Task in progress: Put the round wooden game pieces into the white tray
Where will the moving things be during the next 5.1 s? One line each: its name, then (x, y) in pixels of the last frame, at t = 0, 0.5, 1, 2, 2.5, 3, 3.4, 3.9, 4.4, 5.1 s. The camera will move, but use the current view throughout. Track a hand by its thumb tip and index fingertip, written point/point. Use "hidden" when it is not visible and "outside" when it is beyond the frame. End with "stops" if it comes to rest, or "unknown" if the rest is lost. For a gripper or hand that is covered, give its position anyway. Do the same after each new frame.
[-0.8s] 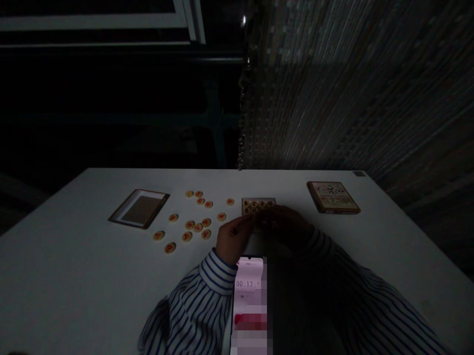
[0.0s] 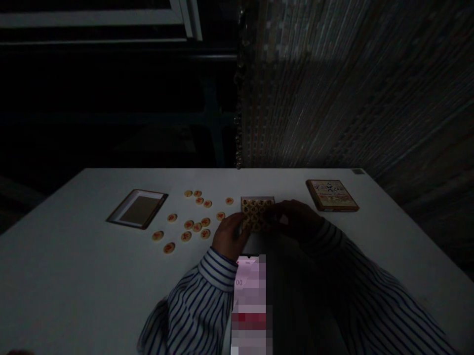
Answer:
right hand: (271, 222)/(266, 215) (277, 225)/(274, 218) (277, 228)/(278, 223) (278, 229)/(277, 227) (279, 229)/(277, 224) (277, 229)/(276, 227) (277, 229)/(278, 228) (277, 229)/(277, 227) (277, 228)/(277, 226) (277, 229)/(276, 223)

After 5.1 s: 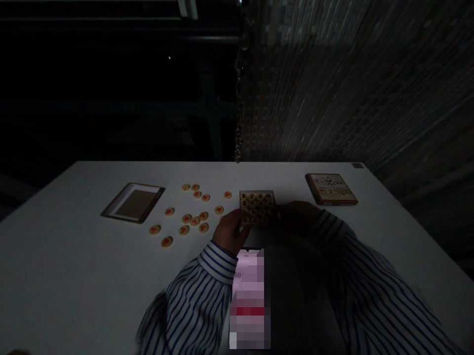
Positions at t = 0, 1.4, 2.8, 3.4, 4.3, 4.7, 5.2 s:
left hand: (247, 226)/(248, 213) (186, 200)/(187, 195) (199, 224)/(196, 218) (205, 232)/(202, 220) (205, 232)/(203, 222) (205, 231)/(203, 221) (204, 228)/(202, 218)
right hand: (276, 222)/(275, 217) (285, 196)/(282, 195) (231, 212)/(229, 209) (224, 227)/(220, 224) stops

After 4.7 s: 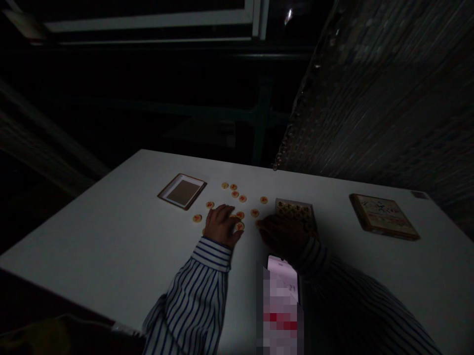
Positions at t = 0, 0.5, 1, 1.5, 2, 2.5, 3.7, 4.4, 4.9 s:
round wooden game piece with red character: (240, 226) (241, 223) (242, 222) (244, 223) (251, 223) (261, 222) (292, 217) (290, 214) (288, 215)
left hand: (240, 230)/(239, 221) (242, 227)/(240, 217) (243, 227)/(241, 217) (244, 227)/(244, 216) (251, 226)/(250, 218) (262, 227)/(262, 216) (290, 224)/(291, 215) (287, 223)/(289, 216) (286, 222)/(287, 218)
right hand: (263, 232)/(257, 227) (263, 231)/(258, 227) (263, 230)/(259, 227) (265, 229)/(262, 228) (276, 224)/(271, 216) (290, 221)/(285, 216) (301, 218)/(298, 216) (297, 224)/(291, 220) (296, 223)/(288, 222)

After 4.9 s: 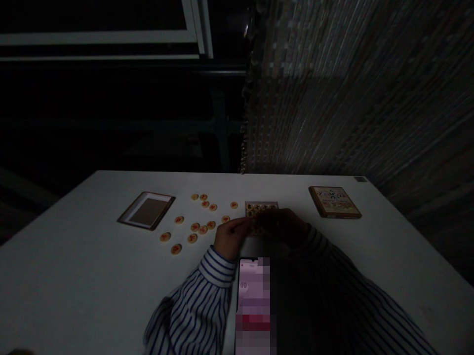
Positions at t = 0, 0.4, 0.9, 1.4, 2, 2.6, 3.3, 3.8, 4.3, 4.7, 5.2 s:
left hand: (251, 223)/(252, 219) (247, 220)/(247, 218) (246, 218)/(243, 216) (248, 219)/(245, 215) (249, 220)/(247, 216) (249, 220)/(247, 217) (250, 220)/(248, 217) (249, 220)/(247, 217) (250, 221)/(247, 216) (243, 219)/(243, 217) (246, 223)/(245, 219)
right hand: (259, 223)/(253, 223) (259, 222)/(251, 219) (256, 221)/(249, 219) (257, 220)/(250, 214) stops

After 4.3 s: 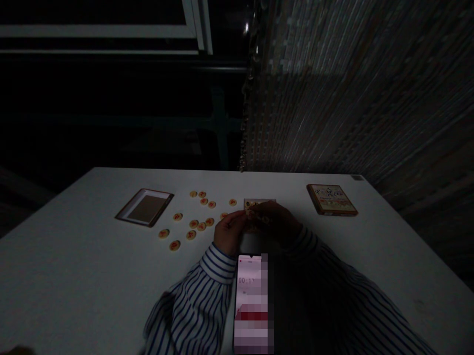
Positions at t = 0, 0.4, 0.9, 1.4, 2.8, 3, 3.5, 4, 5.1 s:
left hand: (248, 217)/(246, 213) (242, 216)/(242, 214) (245, 219)/(243, 216) (244, 220)/(244, 216) (245, 220)/(245, 217) (245, 220)/(245, 217) (239, 216)/(238, 212) (220, 187)/(220, 184) (233, 203)/(236, 196)
right hand: (251, 220)/(248, 212) (258, 218)/(258, 211) (270, 226)/(267, 221) (267, 228)/(269, 226) (269, 229)/(268, 227) (269, 229)/(267, 227) (279, 222)/(275, 215) (279, 206)/(275, 202) (265, 201)/(259, 197)

